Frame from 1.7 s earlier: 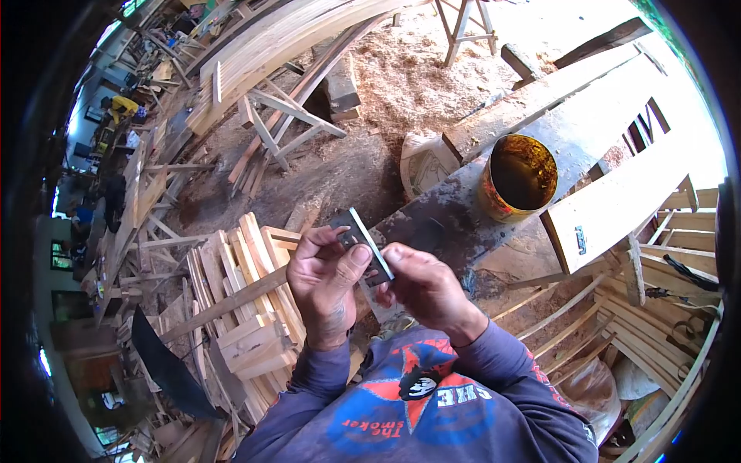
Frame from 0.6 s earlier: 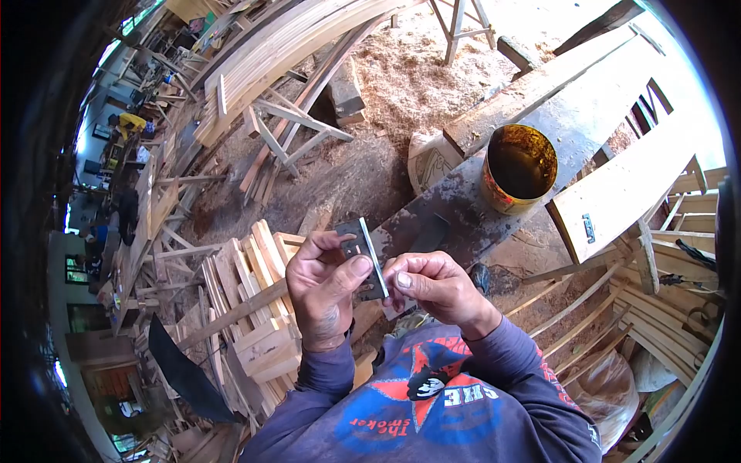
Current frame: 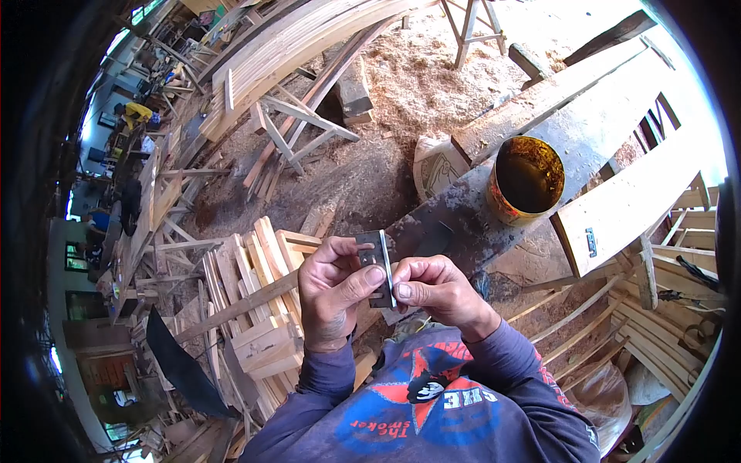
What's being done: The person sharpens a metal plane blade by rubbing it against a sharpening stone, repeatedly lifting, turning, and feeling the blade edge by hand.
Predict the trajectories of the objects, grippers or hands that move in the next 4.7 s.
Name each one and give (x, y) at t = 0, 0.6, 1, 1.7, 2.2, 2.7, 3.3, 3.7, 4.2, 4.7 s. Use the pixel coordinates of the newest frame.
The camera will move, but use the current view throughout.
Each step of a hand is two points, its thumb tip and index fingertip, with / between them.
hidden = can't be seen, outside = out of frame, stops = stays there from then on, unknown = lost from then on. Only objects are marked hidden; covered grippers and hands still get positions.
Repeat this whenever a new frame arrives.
metal plane blade: (376, 267) (397, 273) (396, 272) (405, 275) (418, 279) (450, 266) (442, 256) (439, 251) stops
left hand: (374, 274)/(360, 243) (397, 278)/(388, 244) (396, 277)/(388, 243) (401, 283)/(399, 249) (415, 280)/(412, 252) (450, 271)/(445, 247) (404, 260)/(401, 247) (358, 265)/(360, 260) (406, 263)/(408, 248) (412, 270)/(413, 248)
right hand: (398, 288)/(392, 294) (406, 294)/(418, 273) (401, 292)/(416, 273) (424, 264)/(419, 250) (442, 255)/(434, 248) (461, 250)/(419, 248) (527, 179)/(528, 178) (514, 171)/(517, 169) (434, 250)/(440, 239) (431, 246)/(438, 243)

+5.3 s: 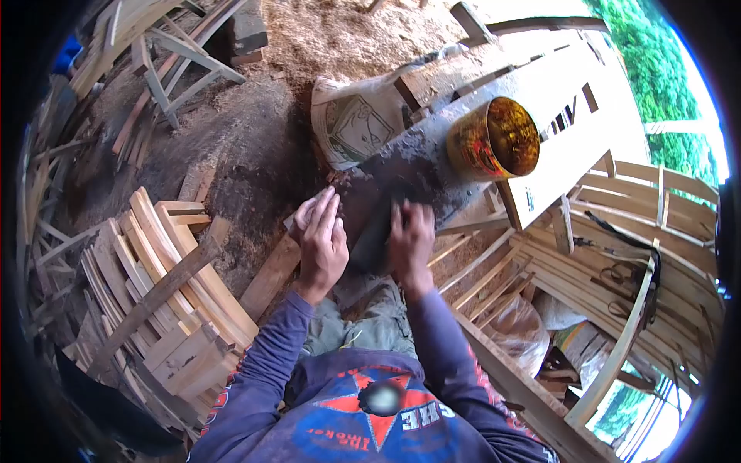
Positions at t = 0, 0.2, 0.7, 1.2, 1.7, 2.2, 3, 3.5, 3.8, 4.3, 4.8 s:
metal plane blade: hidden hidden hidden (396, 223) (405, 196) (399, 221) (400, 219) (407, 197) (407, 193) (402, 206) (401, 215)
left hand: (338, 220)/(337, 196) (340, 221)/(343, 194) (334, 206)/(337, 183) (334, 207)/(335, 184) (365, 214)/(375, 186) (379, 237)/(390, 213) (387, 242)/(394, 214) (392, 223)/(399, 194) (391, 221)/(399, 191) (389, 229)/(396, 204) (387, 239)/(394, 213)
right hand: (397, 209)/(403, 210) (397, 209)/(404, 210) (403, 191)/(409, 195) (394, 224)/(399, 225) (401, 203)/(406, 201) (400, 222)/(408, 216) (401, 227)/(406, 229) (404, 208)/(409, 210) (406, 204)/(410, 207) (402, 213)/(405, 219) (404, 221)/(407, 227)

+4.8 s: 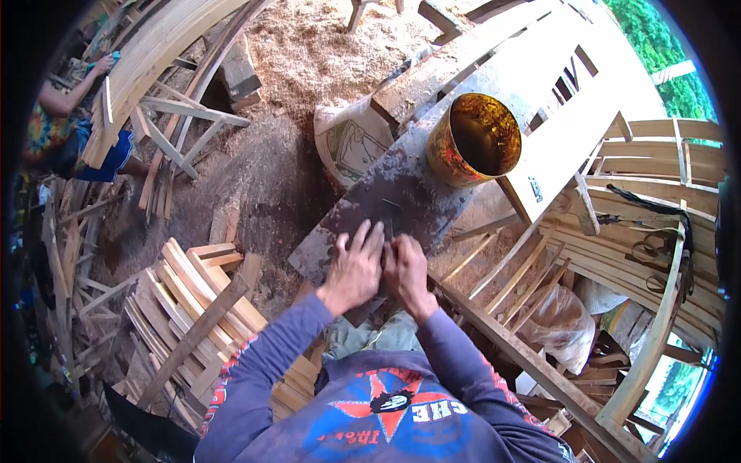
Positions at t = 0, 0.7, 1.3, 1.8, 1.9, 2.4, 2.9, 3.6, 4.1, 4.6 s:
metal plane blade: (387, 237) (386, 231) (385, 230) (387, 241) (388, 231) (389, 238) (387, 214) (393, 242) (395, 271) (387, 269)
left hand: (378, 262)/(381, 236) (374, 259)/(377, 231) (375, 259)/(378, 234) (377, 268)/(380, 239) (377, 262)/(381, 235) (377, 265)/(382, 238) (377, 240)/(380, 213) (370, 229)/(379, 199) (367, 252)/(370, 228) (357, 244)/(364, 222)
right hand: (389, 243)/(394, 249) (386, 243)/(392, 246) (385, 240)/(392, 242) (388, 249)/(393, 251) (388, 240)/(394, 243) (389, 245)/(395, 248) (386, 221)/(395, 222) (404, 251)/(381, 251) (412, 306)/(389, 322) (400, 313)/(392, 327)

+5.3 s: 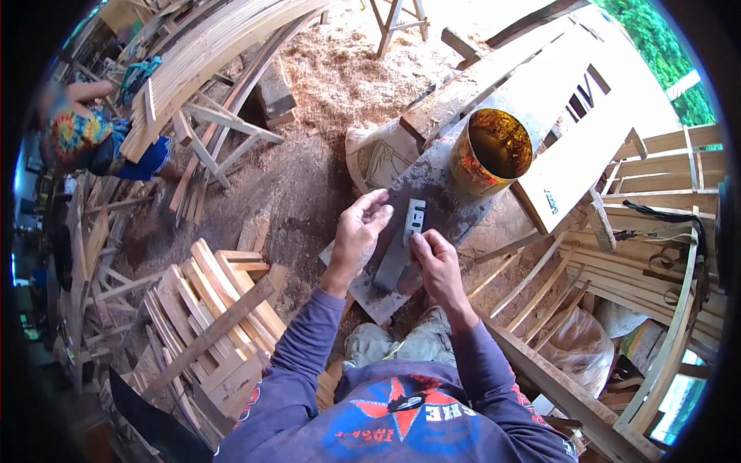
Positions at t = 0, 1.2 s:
left hand: (389, 207)/(389, 195) (404, 265)/(407, 238)

